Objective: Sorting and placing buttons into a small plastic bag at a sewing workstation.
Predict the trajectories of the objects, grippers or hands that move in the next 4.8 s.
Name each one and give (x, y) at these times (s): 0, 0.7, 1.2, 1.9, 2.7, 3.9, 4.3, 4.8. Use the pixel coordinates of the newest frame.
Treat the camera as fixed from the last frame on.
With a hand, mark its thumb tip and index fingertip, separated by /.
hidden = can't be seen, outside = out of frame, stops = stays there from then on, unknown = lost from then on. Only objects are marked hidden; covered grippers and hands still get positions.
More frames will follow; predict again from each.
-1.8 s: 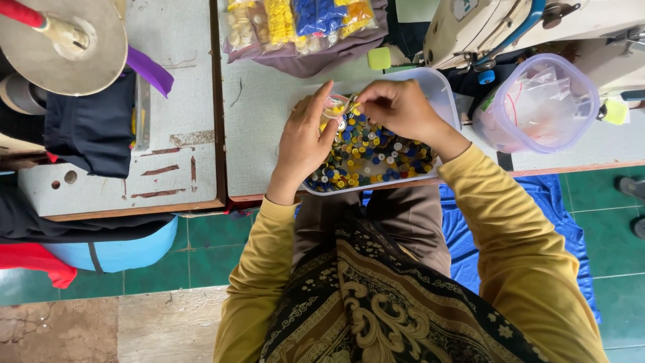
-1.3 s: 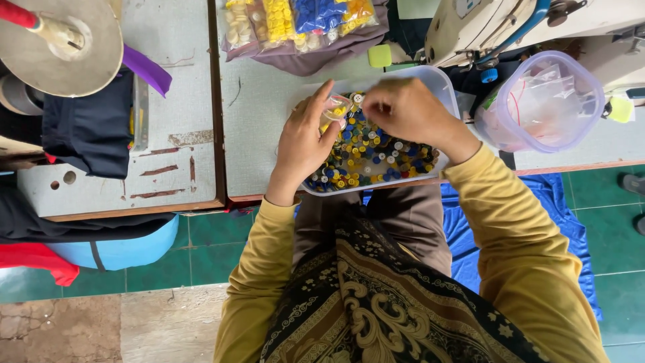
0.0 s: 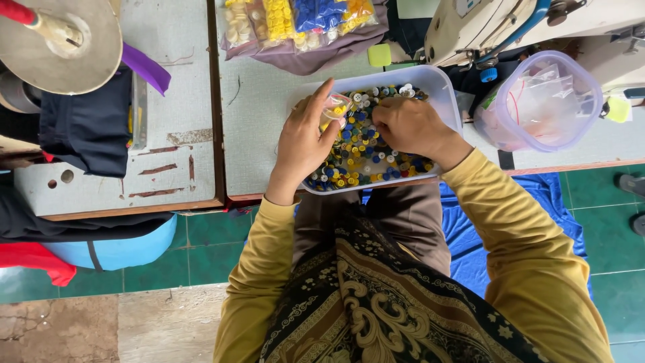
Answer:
left hand: (337, 120)/(333, 78) (336, 120)/(333, 77) (337, 120)/(333, 78) (343, 120)/(333, 81) (336, 119)/(332, 80) (348, 122)/(336, 71) (355, 121)/(353, 104) (357, 124)/(355, 110)
right hand: (379, 125)/(380, 125) (376, 136)/(374, 132) (379, 134)/(378, 133) (368, 97)/(363, 105) (365, 135)/(364, 136) (352, 105)/(353, 98) (354, 112)/(356, 103) (352, 120)/(350, 115)

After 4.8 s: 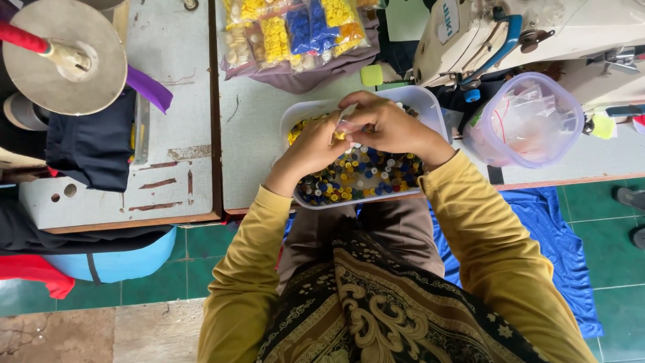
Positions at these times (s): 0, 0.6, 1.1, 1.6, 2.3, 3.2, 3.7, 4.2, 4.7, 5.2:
small zip bag of yellow buttons: (342, 127) (342, 127) (348, 136) (346, 139) (347, 148) (352, 150) (353, 152) (351, 155) (343, 117) (330, 112)
left hand: (351, 138)/(349, 125) (350, 137)/(351, 121) (349, 127)/(353, 120) (338, 128)/(339, 126) (333, 145)/(329, 149) (344, 145)/(342, 150) (339, 144)/(335, 150) (338, 147)/(332, 153) (347, 139)/(338, 128) (333, 117)/(337, 117)
right hand: (345, 135)/(343, 130) (352, 127)/(352, 124) (355, 120)/(359, 110) (354, 127)/(353, 126) (358, 136)/(358, 137) (353, 141)/(356, 144) (350, 144)/(350, 144) (354, 144)/(355, 147) (341, 138)/(335, 128) (331, 137)/(325, 111)

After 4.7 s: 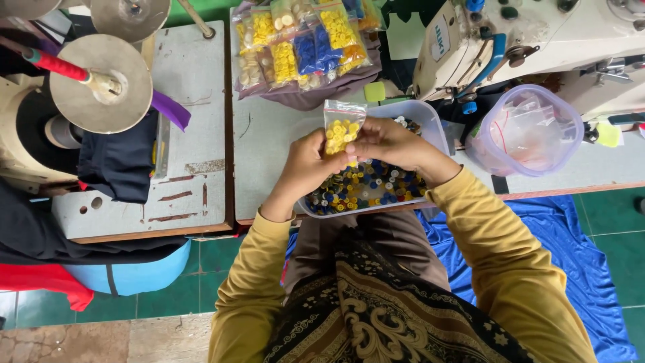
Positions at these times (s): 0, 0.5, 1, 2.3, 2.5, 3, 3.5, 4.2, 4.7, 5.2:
small zip bag of yellow buttons: (343, 131) (331, 126) (326, 128) (294, 39) stops
small clear zip bag: hidden hidden hidden hidden hidden hidden hidden (383, 154) (346, 149) (338, 141)
left hand: (350, 152)/(342, 142) (336, 132)/(342, 132) (335, 128)/(325, 115) (321, 151)/(316, 138) (321, 149)/(317, 135) (319, 142)/(314, 129) (320, 144)/(315, 132) (363, 186)/(344, 128) (357, 157)/(349, 123) (347, 154)/(338, 120)
right hand: (345, 151)/(340, 142) (335, 150)/(330, 126) (344, 150)/(344, 142) (324, 66)/(302, 40) (324, 73)/(303, 44) (364, 150)/(362, 145) (490, 132)/(488, 112) (393, 148)/(392, 138) (356, 135)/(345, 135) (347, 145)/(330, 144)

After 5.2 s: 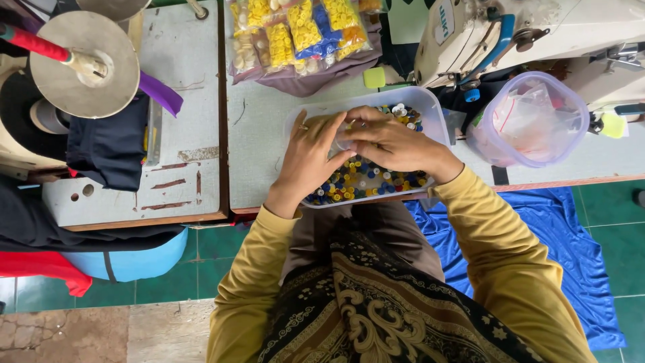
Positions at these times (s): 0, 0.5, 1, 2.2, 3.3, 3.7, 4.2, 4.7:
small clear zip bag: (344, 137) (347, 139) (328, 124) (327, 123) (325, 129) (305, 112) stops
left hand: (352, 151)/(343, 115) (359, 154)/(352, 118) (344, 133)/(327, 103) (341, 134)/(324, 102) (342, 138)/(327, 106) (316, 118)/(297, 93) (319, 119)/(301, 92) (320, 118)/(303, 92)
right hand: (353, 143)/(335, 140) (352, 130)/(357, 136) (361, 158)/(348, 155) (359, 158)/(357, 160) (331, 116)/(327, 119) (335, 194)/(309, 184) (352, 153)/(336, 136) (337, 142)/(333, 140)

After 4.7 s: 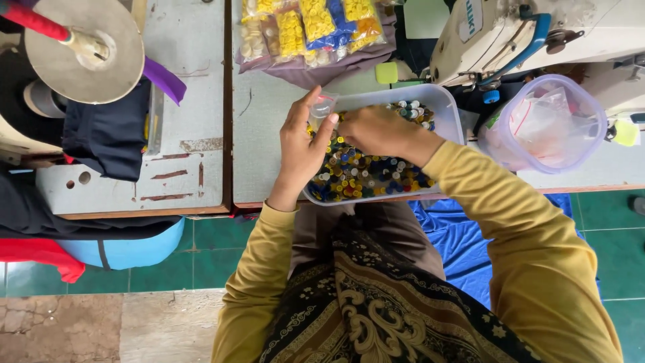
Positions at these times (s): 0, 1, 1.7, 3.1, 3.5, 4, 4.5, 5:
small clear zip bag: (321, 107) (322, 111) (325, 111) (339, 123) (339, 122) (341, 129) (341, 127) (343, 132)
left hand: (333, 115)/(317, 87) (333, 117)/(320, 90) (336, 119)/(320, 91) (351, 134)/(340, 103) (351, 134)/(340, 103) (355, 140)/(346, 109) (354, 139)/(345, 108) (360, 144)/(353, 112)
right hand: (346, 139)/(342, 137) (324, 142)/(315, 133) (355, 139)/(353, 135) (372, 97)/(366, 101) (383, 124)/(381, 126) (393, 103)/(381, 105) (402, 105)/(398, 112) (367, 118)/(362, 121)

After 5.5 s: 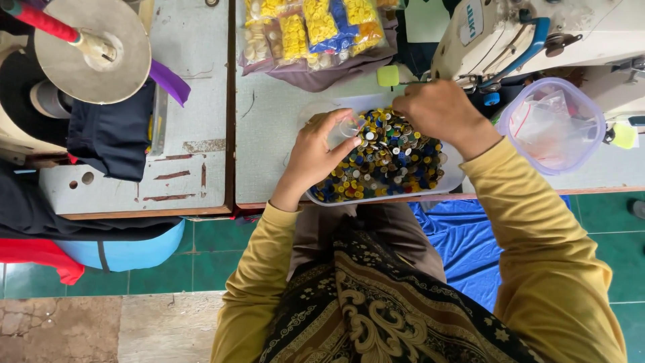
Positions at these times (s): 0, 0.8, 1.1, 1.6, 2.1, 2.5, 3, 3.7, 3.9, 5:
small clear zip bag: (343, 131) (345, 129) (345, 130) (344, 132) (345, 127) (345, 127) (332, 119) (332, 117) (332, 115) (334, 120)
left hand: (359, 140)/(351, 110) (358, 140)/(351, 110) (359, 141)/(351, 111) (358, 143)/(353, 115) (357, 137)/(350, 108) (358, 138)/(350, 109) (346, 126)/(332, 97) stops
right hand: (402, 105)/(396, 108) (400, 115)/(393, 118) (419, 132)/(421, 132) (362, 124)/(354, 125) (382, 150)/(379, 143) (380, 145)/(379, 148) (372, 144)/(364, 145) (366, 125)/(358, 127) (360, 146)/(356, 150) (366, 112)/(361, 110)

